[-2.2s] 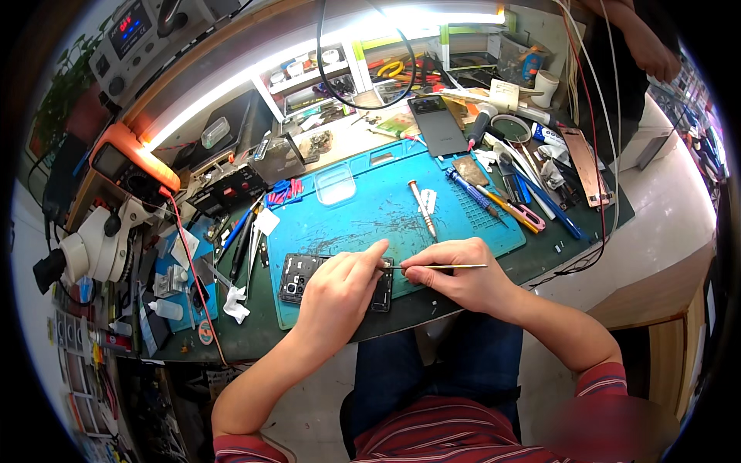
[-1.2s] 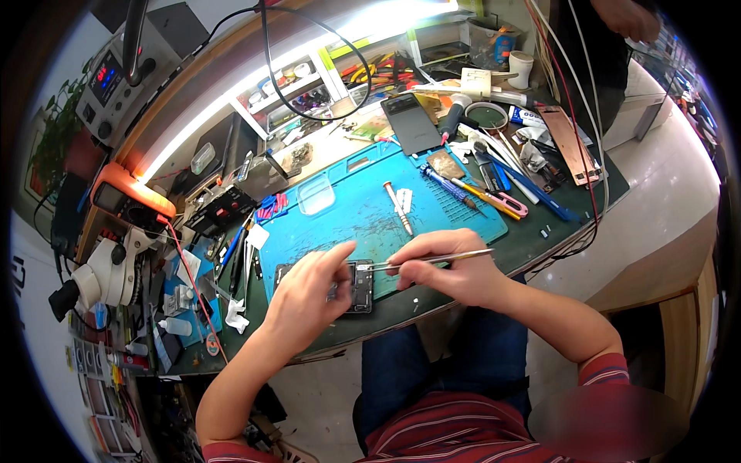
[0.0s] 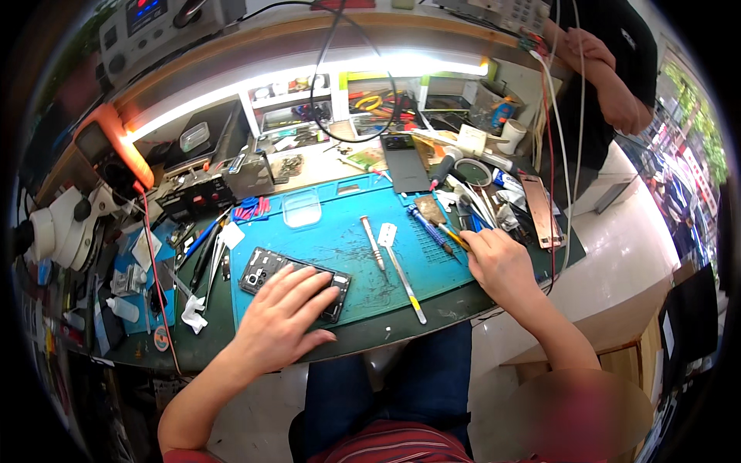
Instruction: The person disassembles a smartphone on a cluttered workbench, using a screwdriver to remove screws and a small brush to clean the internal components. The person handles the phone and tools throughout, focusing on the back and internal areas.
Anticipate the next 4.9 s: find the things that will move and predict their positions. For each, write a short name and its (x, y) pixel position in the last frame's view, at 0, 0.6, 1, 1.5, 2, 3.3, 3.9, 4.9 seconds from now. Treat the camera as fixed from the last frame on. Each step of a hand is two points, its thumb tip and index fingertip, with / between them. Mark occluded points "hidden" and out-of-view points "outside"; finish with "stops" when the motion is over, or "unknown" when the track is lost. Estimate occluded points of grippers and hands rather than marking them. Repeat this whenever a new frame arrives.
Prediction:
gold-handled precision knife: (455, 237) (399, 267) (391, 263) (395, 284) (395, 284) (361, 274) (337, 266) (304, 251)
left hand: (328, 337)/(332, 290) (343, 344)/(336, 293) (350, 332)/(339, 281) (342, 334)/(337, 289) (343, 336)/(338, 293) (348, 332)/(339, 293) (351, 332)/(340, 292) (355, 330)/(340, 289)
right hand: (469, 255)/(467, 241) (404, 278)/(406, 266) (385, 270)/(375, 252) (386, 305)/(373, 289) (386, 300)/(375, 288) (354, 287)/(340, 275) (333, 277)/(322, 267) (296, 259)/(290, 255)

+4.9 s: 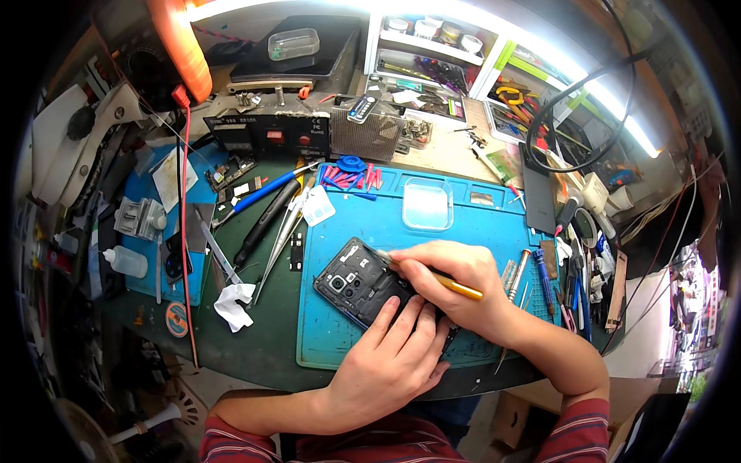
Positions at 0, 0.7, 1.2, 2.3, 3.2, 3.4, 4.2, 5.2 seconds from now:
gold-handled precision knife: (430, 274) (476, 307) (471, 313) (505, 341) (496, 341) (500, 353) stops
right hand: (405, 271)/(396, 260) (455, 298)/(447, 292) (449, 304)/(444, 293) (487, 336)/(482, 323) (475, 338)/(471, 322) (481, 347)/(479, 331) (480, 350)/(479, 334) (476, 345)/(474, 329)

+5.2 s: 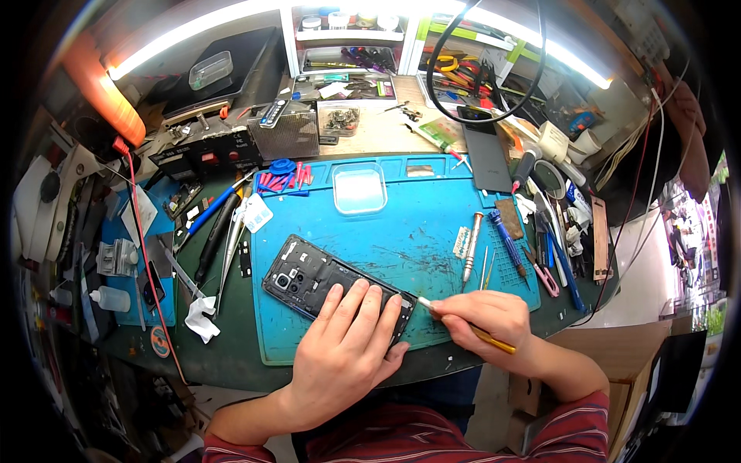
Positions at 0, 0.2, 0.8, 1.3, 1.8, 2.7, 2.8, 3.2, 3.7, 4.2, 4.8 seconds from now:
gold-handled precision knife: (465, 324) (469, 325) (451, 310) (441, 300) (428, 297) (468, 315) (472, 319) (467, 313) (464, 315) (445, 298) (464, 311)
right hand: (442, 322)/(434, 306) (445, 324)/(438, 306) (428, 312)/(417, 296) (417, 305)/(407, 291) (406, 300)/(395, 285) (447, 318)/(435, 306) (451, 320)/(440, 309) (444, 316)/(434, 303) (439, 315)/(428, 302) (421, 299)/(408, 287) (444, 312)/(433, 301)

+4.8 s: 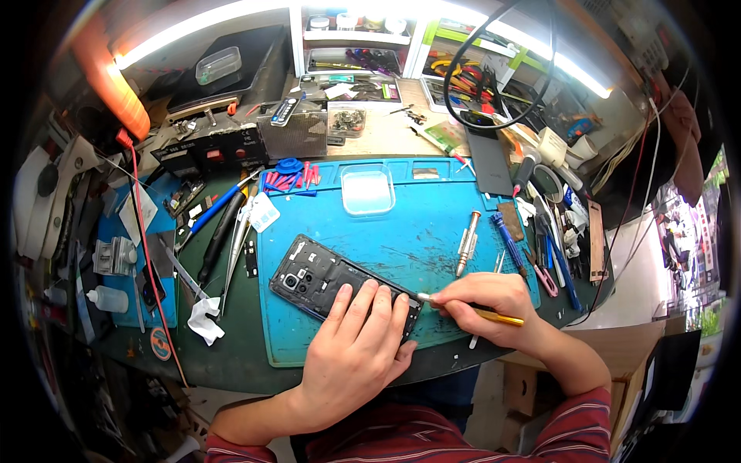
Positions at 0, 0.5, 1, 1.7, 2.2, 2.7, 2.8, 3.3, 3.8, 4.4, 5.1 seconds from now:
black smartphone with back cover removed: (344, 289) (342, 292) (342, 290) (341, 291) (345, 289) (341, 288) (332, 285) (343, 304) (343, 279) (386, 299) (383, 294)
gold-handled precision knife: (469, 310) (470, 313) (463, 307) (420, 286) (367, 245) (488, 271) (476, 287) (438, 329) (496, 283) (489, 304) (482, 309)
left hand: (401, 343)/(403, 300) (397, 344)/(401, 301) (397, 344)/(400, 300) (399, 342)/(400, 295) (406, 342)/(405, 297) (392, 344)/(394, 300) (380, 348)/(389, 306) (364, 369)/(335, 320) (400, 329)/(384, 283) (410, 374)/(409, 318) (417, 373)/(411, 304)
right hand: (450, 311)/(439, 301) (448, 310)/(437, 302) (440, 309)/(430, 297) (396, 284)/(384, 273) (336, 246)/(328, 236) (452, 278)/(451, 245) (444, 298)/(440, 267) (427, 343)/(403, 324) (486, 289)/(481, 270) (463, 304)/(462, 279) (457, 308)/(453, 288)

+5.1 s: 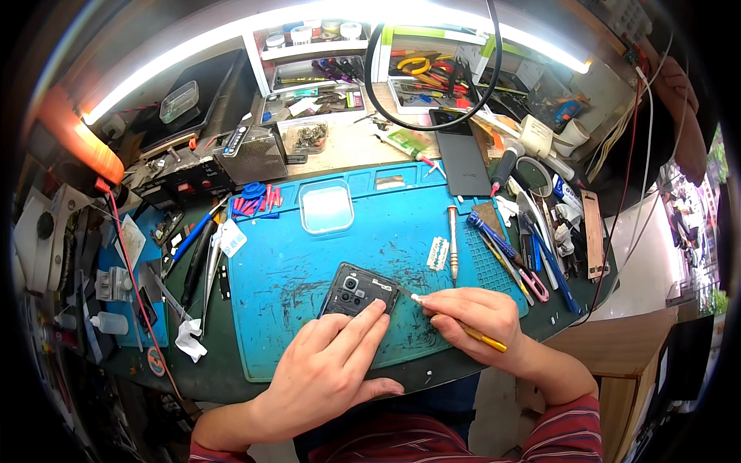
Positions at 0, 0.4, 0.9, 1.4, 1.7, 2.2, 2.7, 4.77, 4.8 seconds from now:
gold-handled precision knife: (457, 322) (452, 325) (451, 325) (450, 322) (454, 321) (456, 320) (453, 321) (430, 337) (430, 337)
left hand: (392, 388)/(380, 320) (391, 381)/(379, 314) (393, 378)/(379, 304) stops
right hand: (432, 321)/(424, 302) (425, 326)/(422, 301) (424, 322)/(418, 301) (425, 319)/(417, 297) (428, 319)/(422, 298) (430, 318)/(424, 298) (429, 316)/(422, 299) (411, 328)/(410, 305) (411, 328)/(409, 304)

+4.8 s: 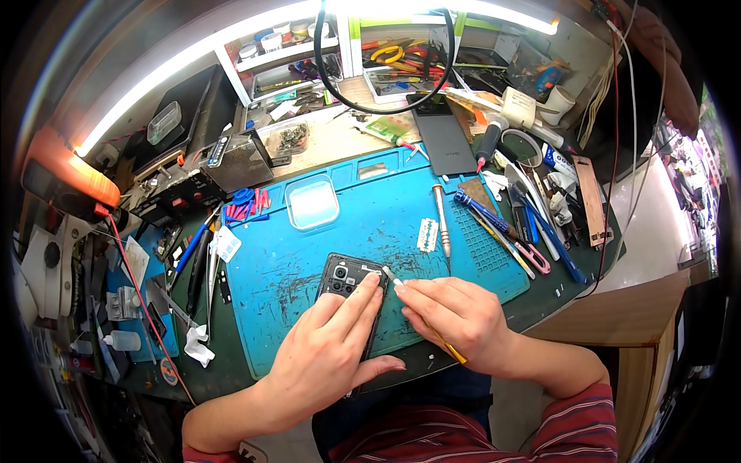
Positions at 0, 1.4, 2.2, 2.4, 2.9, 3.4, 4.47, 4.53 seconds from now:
black smartphone with back cover removed: (348, 304) (349, 290) (349, 290) (348, 290) (351, 290) (349, 290) (349, 296) (348, 296)
gold-handled precision knife: (428, 321) (409, 244) (406, 253) (404, 256) (513, 276) (469, 281) (445, 281) (452, 284)
left hand: (393, 365)/(373, 292) (401, 354)/(378, 287) (404, 352)/(379, 285) (404, 351)/(378, 286) (402, 352)/(379, 288) (395, 356)/(377, 291) (398, 365)/(378, 294) (398, 365)/(378, 294)
right hand: (409, 313)/(403, 289) (401, 246)/(393, 234) (392, 255)/(392, 242) (396, 255)/(388, 244) (485, 273)/(484, 259) (443, 294)/(430, 265) (422, 284)/(408, 270) (426, 285)/(411, 271)

